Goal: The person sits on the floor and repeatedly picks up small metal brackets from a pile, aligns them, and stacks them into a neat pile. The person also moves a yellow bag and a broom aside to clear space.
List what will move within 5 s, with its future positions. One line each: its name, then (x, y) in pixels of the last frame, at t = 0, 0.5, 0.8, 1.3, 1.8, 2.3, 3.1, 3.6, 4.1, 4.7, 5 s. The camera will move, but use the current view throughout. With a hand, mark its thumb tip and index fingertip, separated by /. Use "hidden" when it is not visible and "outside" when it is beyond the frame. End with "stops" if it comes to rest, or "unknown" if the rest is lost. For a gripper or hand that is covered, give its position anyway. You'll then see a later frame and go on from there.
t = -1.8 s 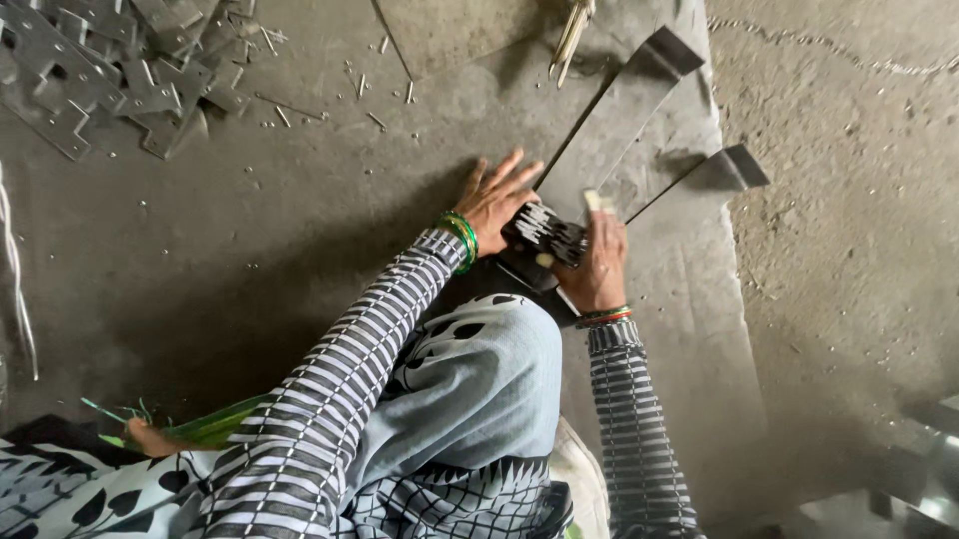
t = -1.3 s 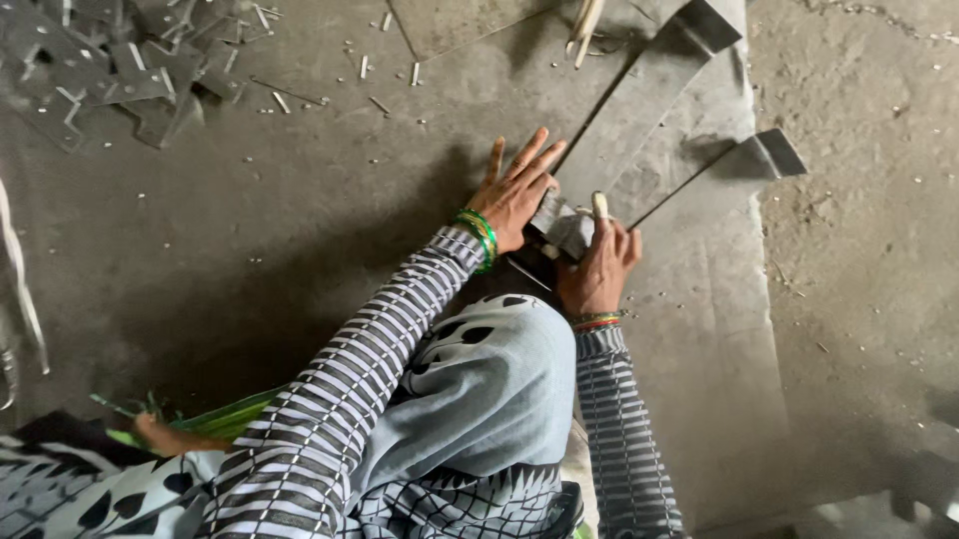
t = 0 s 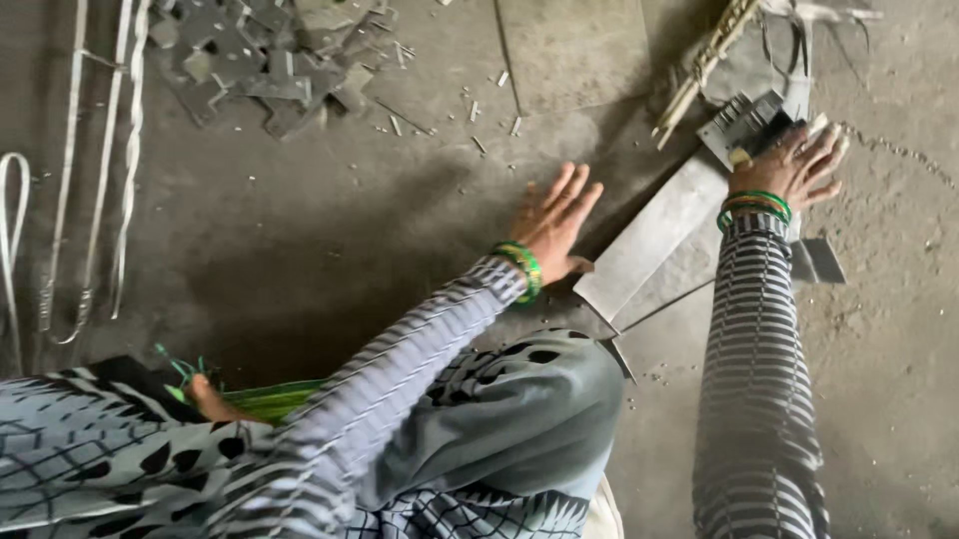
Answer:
neat stack of metal brackets: (745, 130) (700, 147) (658, 162) stops
bunch of notched metal brackets: hidden hidden hidden hidden hidden hidden (123, 238) (201, 211) (193, 241) (215, 231) (196, 227)
left hand: (590, 270)/(600, 184) (328, 318)/(312, 271) (334, 305)/(324, 266) (323, 304)/(310, 256) (67, 218)/(84, 203) (153, 180)/(159, 166) (104, 231)/(145, 209) (180, 190)/(228, 192) (115, 207)/(205, 190) (168, 209)/(242, 216) (180, 205)/(211, 202)
right hand: (730, 157)/(816, 121) (393, 84)/(382, 12) (196, 5)/outside (246, 84)/outside (291, 133)/(264, 99) outside (351, 196)/(369, 173) (341, 178)/(368, 154) (381, 230)/(343, 193) (302, 227)/(327, 209) (349, 236)/(379, 216)

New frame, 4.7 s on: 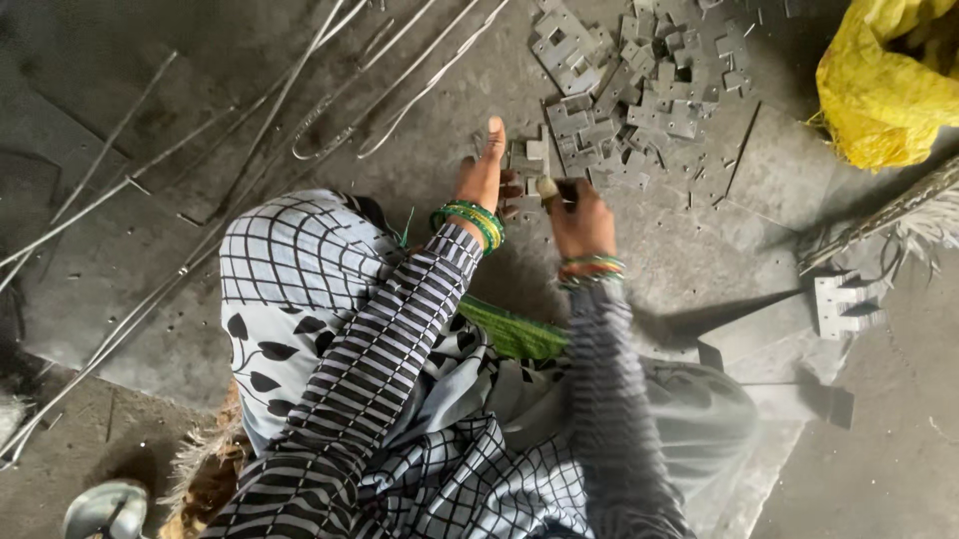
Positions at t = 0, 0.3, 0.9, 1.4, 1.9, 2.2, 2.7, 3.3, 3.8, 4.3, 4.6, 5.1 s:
bunch of notched metal brackets: (489, 162) (474, 149) (534, 193) (504, 150) (516, 150) (511, 154) (510, 154) (533, 171) (542, 170) (522, 158) (528, 161) (529, 161)
left hand: (492, 129)/(501, 162) (492, 130)/(494, 139) (536, 141)/(566, 183) (519, 122)/(529, 138) (526, 125)/(535, 140) (523, 131)/(531, 143) (527, 128)/(530, 150) (545, 137)/(556, 168) (532, 122)/(576, 158) (514, 107)/(542, 134) (524, 115)/(548, 142) (526, 123)/(551, 148)
right hand: (546, 199)/(560, 197) (524, 221)/(555, 220) (573, 174)/(583, 171) (658, 179)/(661, 177) (598, 177)/(635, 162) (592, 206)/(612, 207) (615, 183)/(625, 179) (612, 195)/(603, 194) (565, 177)/(609, 168) (880, 92)/(855, 100) (692, 113)/(702, 66) (610, 207)/(632, 168)

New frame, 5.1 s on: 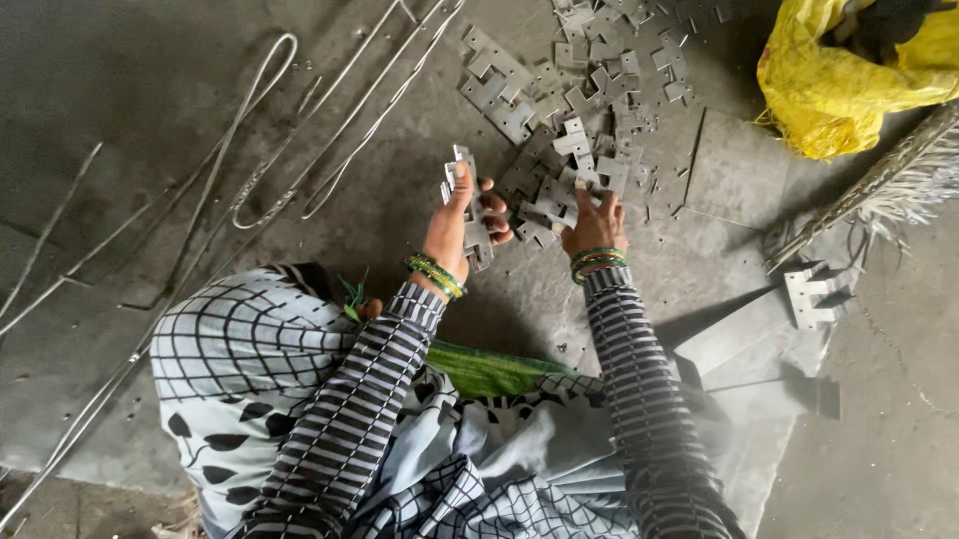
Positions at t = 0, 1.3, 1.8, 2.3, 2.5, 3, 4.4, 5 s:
bunch of notched metal brackets: (469, 207) (473, 226) (483, 227) (496, 232) (485, 222) (464, 202) (460, 191) (485, 205)
left hand: (458, 173)/(492, 189) (481, 191)/(493, 211) (481, 192)/(500, 212) (480, 189)/(525, 210) (475, 183)/(511, 200) (437, 169)/(484, 168) (460, 169)/(487, 163) (474, 181)/(511, 181)
right hand: (566, 232)/(582, 190) (555, 259)/(572, 250) (560, 266)/(560, 238) (598, 206)/(634, 188) (593, 212)/(613, 200) (572, 188)/(599, 161) (577, 238)/(579, 216) (562, 251)/(552, 211)

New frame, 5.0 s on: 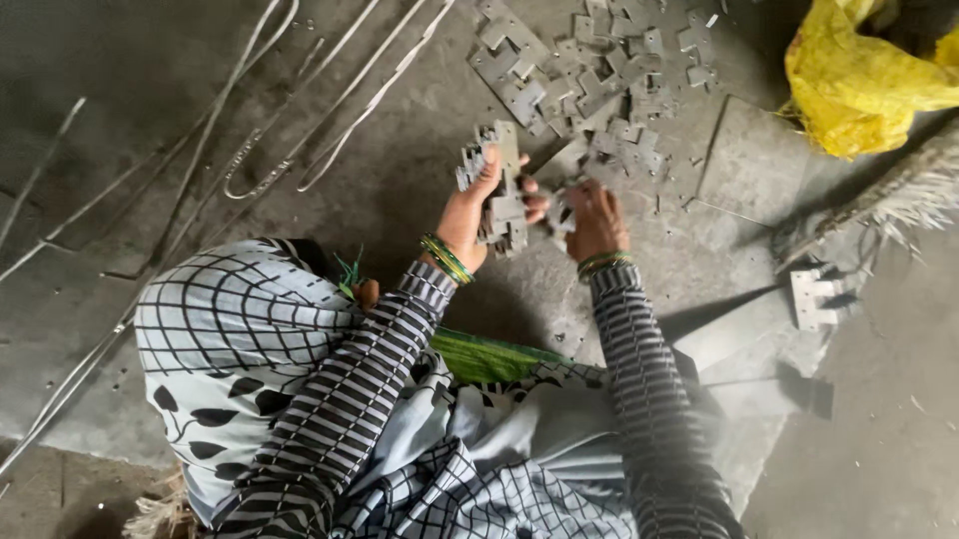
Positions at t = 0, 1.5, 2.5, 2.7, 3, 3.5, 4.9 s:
bunch of notched metal brackets: (498, 187) (492, 195) (495, 211) (526, 226) (509, 204) (499, 191) (503, 201)
left hand: (488, 162)/(525, 163) (484, 160)/(515, 172) (505, 179)/(518, 192) (521, 191)/(552, 211) (520, 189)/(537, 190) (501, 171)/(525, 166) (504, 179)/(526, 180)
right hand: (572, 236)/(564, 194) (570, 235)/(548, 208) (617, 205)/(614, 199) (573, 117)/(578, 83) (555, 172)/(559, 118) (587, 201)/(602, 179) (792, 67)/(788, 80)

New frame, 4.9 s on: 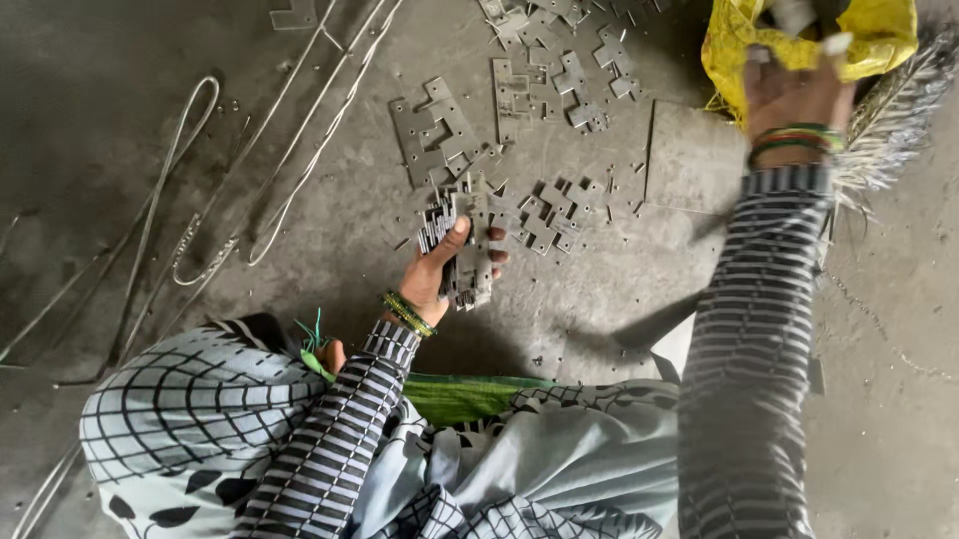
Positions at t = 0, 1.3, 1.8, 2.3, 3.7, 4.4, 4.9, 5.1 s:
bunch of notched metal brackets: (463, 243) (469, 232) (461, 227) (443, 205) (380, 177) (328, 194) (321, 192) (368, 192)
left hand: (460, 222)/(485, 218) (434, 216)/(499, 195) (426, 203)/(481, 189) (413, 197)/(462, 175) (392, 180)/(397, 158) (329, 179)/(322, 164) (315, 186)/(329, 161) (329, 185)/(357, 169)
right hand: (738, 77)/(737, 89) (568, 244)/(584, 199) (583, 202)/(601, 194) (554, 207)/(581, 195) (535, 196)/(558, 184) (403, 165)/(419, 127) (457, 129)/(469, 93) (468, 160)/(460, 127)

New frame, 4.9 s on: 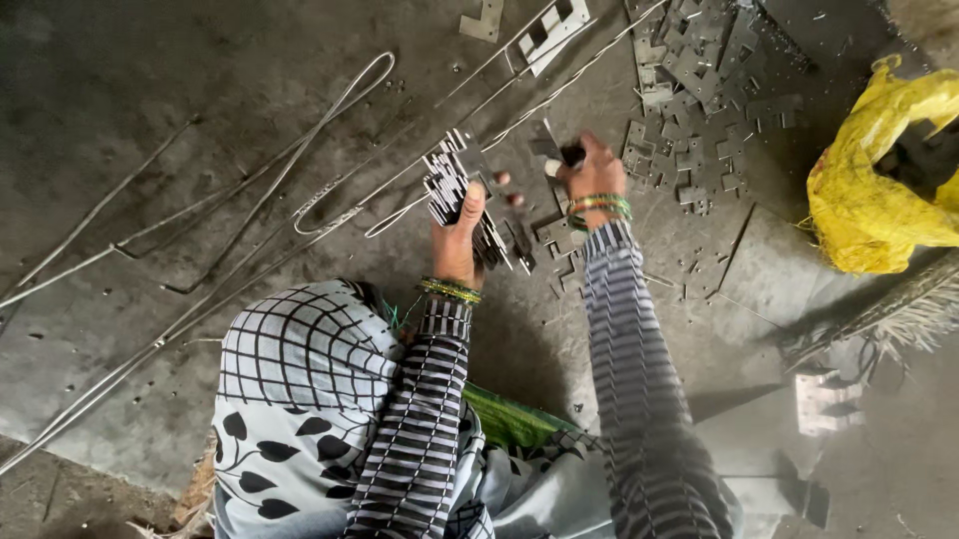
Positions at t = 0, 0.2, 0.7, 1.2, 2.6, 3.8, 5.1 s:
bunch of notched metal brackets: (469, 195) (500, 205) (509, 215) (506, 206) (501, 247) (557, 286) (536, 293)
left hand: (475, 190)/(479, 169) (475, 190)/(491, 182) (466, 201)/(522, 168) (472, 208)/(526, 176) (467, 246)/(508, 212) (530, 277)/(562, 271) (503, 310)/(518, 259)
right hand: (560, 166)/(581, 138) (574, 199)/(579, 168) (618, 227)/(615, 206) (587, 235)/(610, 223) (598, 279)/(605, 263) (550, 332)/(591, 285) (523, 332)/(572, 282)

